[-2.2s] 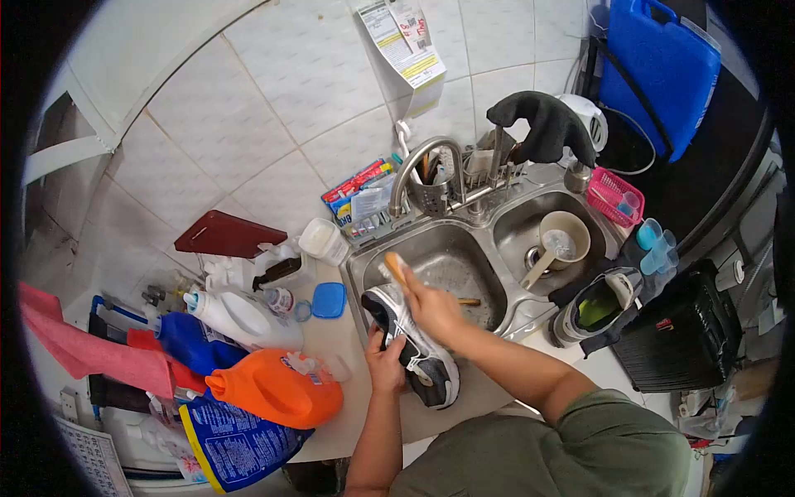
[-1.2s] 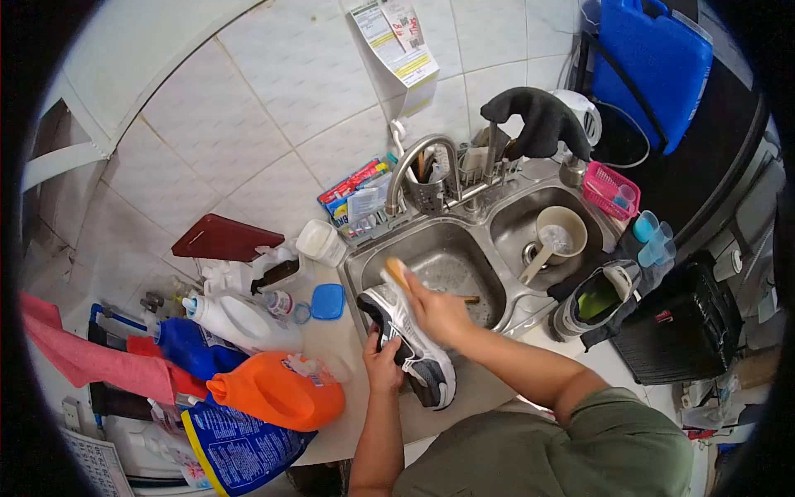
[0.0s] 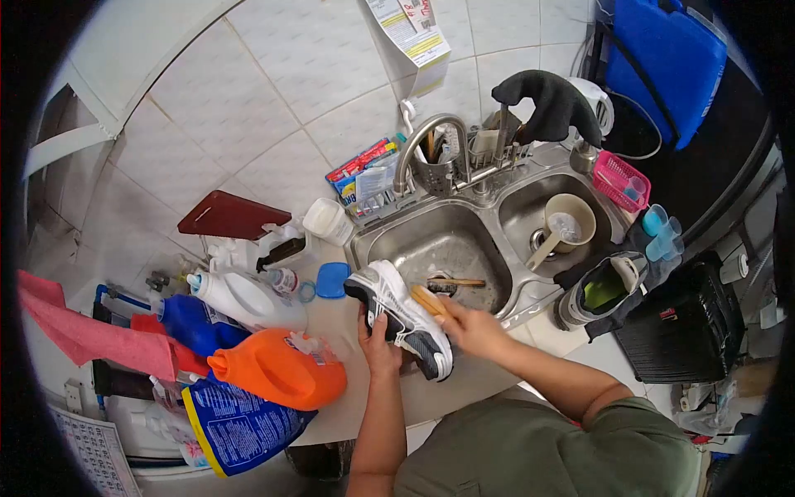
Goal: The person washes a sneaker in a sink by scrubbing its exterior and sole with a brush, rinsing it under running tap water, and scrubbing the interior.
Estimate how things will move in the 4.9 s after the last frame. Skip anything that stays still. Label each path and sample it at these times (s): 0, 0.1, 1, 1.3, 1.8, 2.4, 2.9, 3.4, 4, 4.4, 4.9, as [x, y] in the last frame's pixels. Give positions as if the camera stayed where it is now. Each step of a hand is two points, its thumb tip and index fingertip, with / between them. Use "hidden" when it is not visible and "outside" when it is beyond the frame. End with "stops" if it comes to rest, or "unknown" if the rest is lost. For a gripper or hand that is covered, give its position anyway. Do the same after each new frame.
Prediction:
black and white sneaker: [400, 319] [405, 318] [459, 312] [430, 299] [410, 291] [416, 295] [410, 296] [408, 300] [405, 307] [410, 315] [413, 321]
wooden scrub brush with white bristles: [429, 303] [426, 305] [476, 281] [465, 291] [458, 309] [455, 308] [443, 296] [452, 282] [443, 300] [448, 279] [452, 267]
left hand: [382, 317]/[368, 300] [388, 321]/[377, 308] [460, 333]/[428, 308] [423, 321]/[435, 313] [405, 312]/[402, 302] [405, 318]/[409, 306] [396, 316]/[404, 308] [397, 325]/[403, 311] [394, 336]/[401, 320] [397, 342]/[412, 328] [399, 351]/[410, 329]
right hand: [440, 320]/[441, 295] [439, 321]/[442, 298] [482, 288]/[476, 289] [473, 287]/[468, 291] [453, 283]/[462, 293] [439, 305]/[454, 310] [432, 288]/[443, 295] [445, 266]/[456, 277] [445, 271]/[455, 281] [442, 259]/[456, 266] [444, 249]/[458, 260]

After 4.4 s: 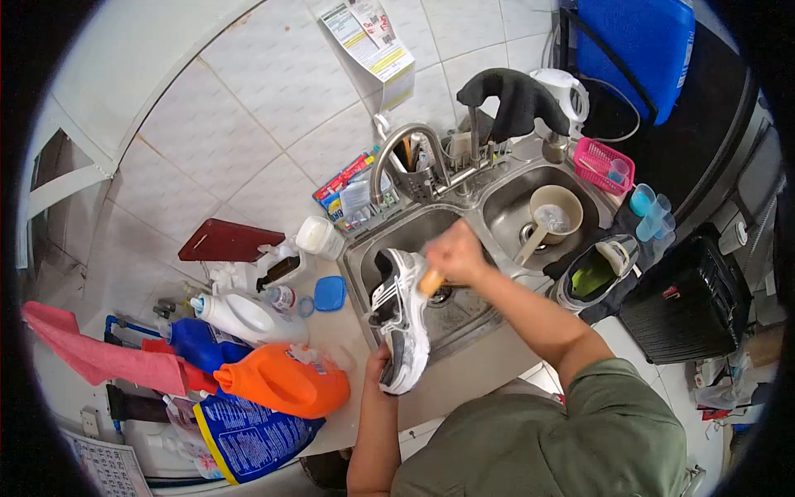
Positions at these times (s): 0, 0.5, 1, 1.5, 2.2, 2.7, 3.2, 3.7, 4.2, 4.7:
black and white sneaker: [401, 319] [405, 325] [404, 329] [400, 334] [382, 289] [389, 288] [412, 324] [415, 307] [402, 281] [399, 279]
wooden scrub brush with white bristles: [431, 281] [435, 270] [435, 271] [435, 265] [450, 299] [471, 249] [434, 229] [439, 279] [452, 254] [446, 268]
left hand: [391, 347]/[405, 331] [395, 355]/[404, 333] [393, 358]/[399, 334] [388, 361]/[396, 337] [388, 306]/[374, 296] [317, 320]/[342, 280] [387, 317]/[407, 314] [366, 295]/[400, 279] [408, 297]/[418, 286] [415, 296]/[420, 285]
right hand: [424, 262]/[438, 268] [425, 253]/[440, 262] [424, 260]/[438, 264] [423, 257]/[436, 263] [452, 278]/[434, 296] [457, 272]/[455, 269] [419, 243]/[427, 252] [425, 295]/[432, 289] [445, 273]/[450, 259] [452, 305]/[451, 270]

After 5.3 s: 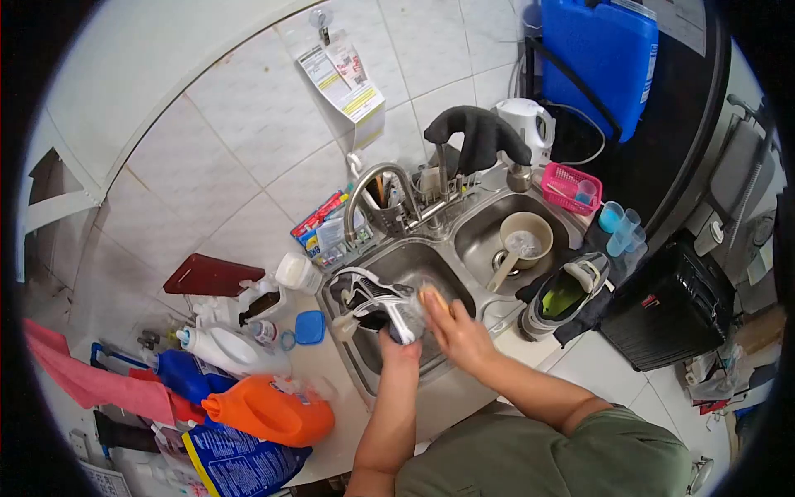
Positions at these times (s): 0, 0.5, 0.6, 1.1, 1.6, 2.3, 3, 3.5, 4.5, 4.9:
black and white sneaker: [380, 306] [391, 310] [380, 307] [390, 321] [396, 345] [380, 351] [372, 350] [378, 350] stops
wooden scrub brush with white bristles: [429, 299] [433, 296] [440, 324] [416, 305] [440, 280] [402, 303] [387, 316] [375, 309] [406, 325] [428, 319]
left hand: [390, 308]/[397, 298] [400, 313]/[408, 302] [394, 320]/[403, 308] [399, 345]/[406, 332] [393, 353]/[406, 347] [317, 316]/[333, 302] [314, 299]/[320, 302] [326, 293]/[329, 296] [324, 295]/[328, 298] [321, 298]/[326, 302]
right hand: [434, 329]/[431, 297] [439, 332]/[434, 301] [441, 340]/[433, 309] [420, 320]/[413, 289] [431, 292]/[443, 268] [396, 335]/[396, 291] [392, 331]/[385, 303] [385, 326]/[375, 302] [401, 335]/[392, 311] [420, 335]/[411, 314]

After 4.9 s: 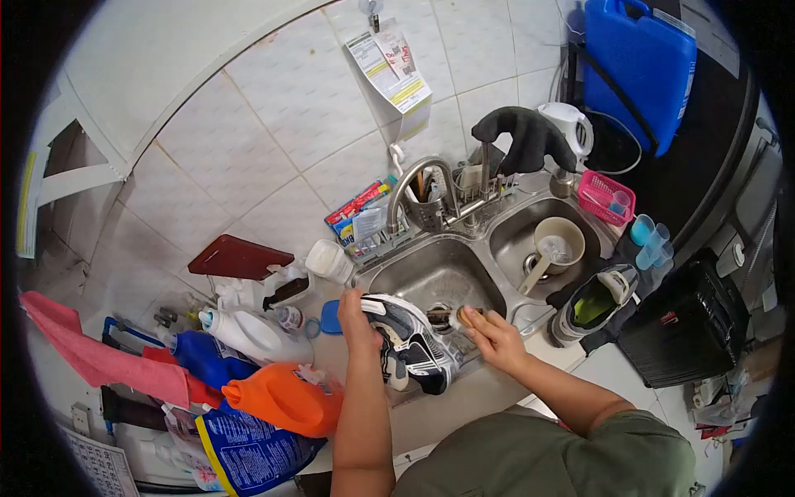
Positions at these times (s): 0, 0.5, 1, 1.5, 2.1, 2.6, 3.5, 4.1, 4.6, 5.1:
black and white sneaker: [410, 340] [417, 344] [411, 343] [414, 343] [428, 344] [433, 342] [420, 348] [416, 341] [427, 353] [423, 350]
wooden scrub brush with white bristles: [466, 318] [396, 281] [451, 335] [443, 325] [440, 301] [471, 302] [391, 282] [468, 325] [408, 294] [391, 282]
left hand: [356, 288]/[361, 293] [363, 285]/[367, 291] [350, 292]/[356, 296] [360, 289]/[366, 293] [379, 286]/[394, 289] [388, 284]/[400, 289] [356, 285]/[367, 285] [352, 289]/[363, 291] [365, 283]/[373, 284] [357, 284]/[372, 287]
right hand: [456, 333]/[449, 312] [416, 310]/[409, 281] [454, 346]/[446, 323] [436, 332]/[428, 306] [443, 315]/[429, 286] [475, 316]/[467, 289] [407, 308]/[396, 279] [459, 336]/[453, 314] [418, 320]/[404, 294] [406, 311]/[396, 281]

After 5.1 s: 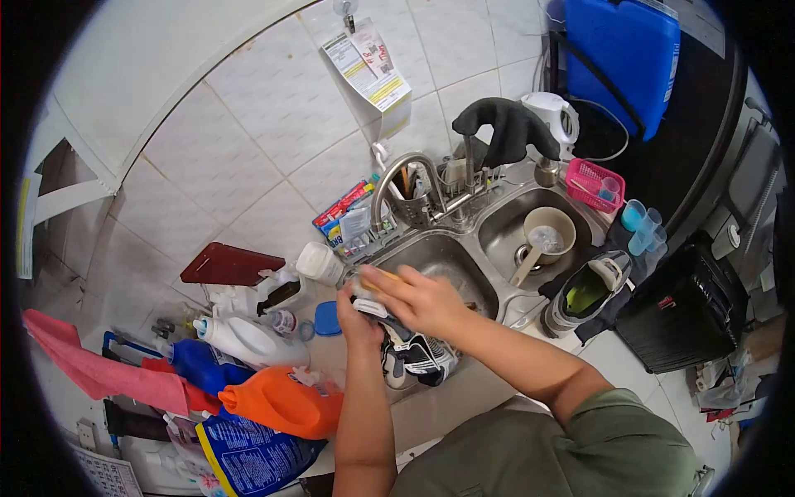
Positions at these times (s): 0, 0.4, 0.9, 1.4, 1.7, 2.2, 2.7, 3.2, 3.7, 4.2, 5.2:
black and white sneaker: [414, 347] [414, 348] [411, 355] [405, 343] [405, 341] [416, 324] [410, 314] [391, 328] [402, 338] [404, 331] [420, 353]
wooden scrub brush with white bristles: [376, 280] [388, 285] [386, 295] [428, 321] [440, 312] [426, 283] [431, 285] [443, 291] [428, 313] [447, 288] [414, 297]
left hand: [345, 284]/[359, 286] [348, 285]/[357, 289] [340, 295]/[351, 297] [344, 295]/[351, 296] [342, 294]/[350, 295] [385, 297]/[374, 297] [404, 324]/[402, 315] [369, 326]/[383, 312] [381, 322]/[391, 313] [393, 334]/[387, 310] [419, 349]/[412, 314]
right hand: [393, 308]/[380, 278] [405, 315]/[391, 290] [399, 322]/[387, 297] [416, 335]/[402, 310] [442, 325]/[438, 295] [420, 313]/[416, 272] [414, 300]/[425, 292] [450, 271]/[439, 285] [416, 315]/[427, 318] [446, 264]/[457, 276] [400, 290]/[412, 287]

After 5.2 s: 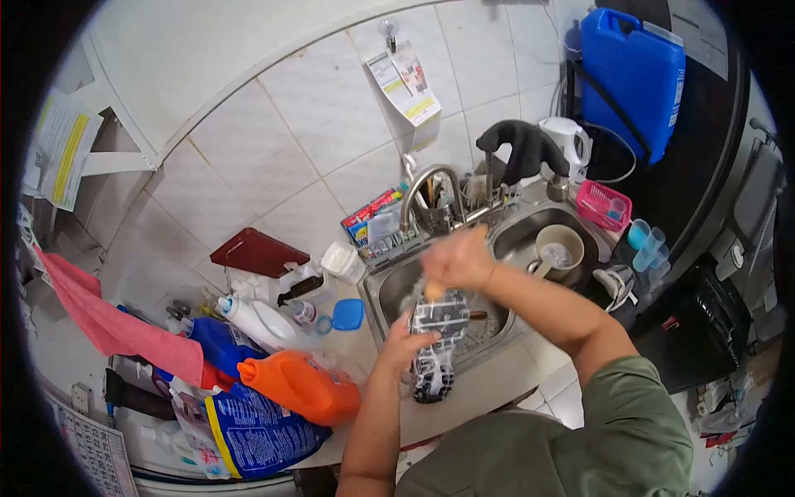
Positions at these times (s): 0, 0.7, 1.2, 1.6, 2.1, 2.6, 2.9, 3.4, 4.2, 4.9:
black and white sneaker: [436, 342] [437, 351] [442, 338] [439, 339] [438, 343] [434, 337] [432, 333] [433, 325] [433, 326] [436, 338]
wooden scrub brush with white bristles: [436, 287] [438, 313] [446, 274] [445, 275] [439, 310] [441, 282] [418, 304] [435, 294] [436, 297] [454, 269]
left hand: [436, 338]/[431, 306] [434, 334]/[432, 301] [439, 337]/[438, 307] [437, 334]/[434, 302] [435, 332]/[429, 299] [434, 330]/[426, 301] [438, 326]/[420, 292] [435, 323]/[408, 290] [438, 328]/[408, 292] [442, 337]/[415, 304]
right hand: [424, 280]/[435, 278] [422, 286]/[435, 281] [429, 280]/[439, 273] [434, 262]/[442, 262] [423, 294]/[438, 289] [437, 265]/[442, 267] [431, 264]/[438, 271] [440, 270]/[444, 275] [440, 270]/[447, 275] [449, 248]/[454, 260]

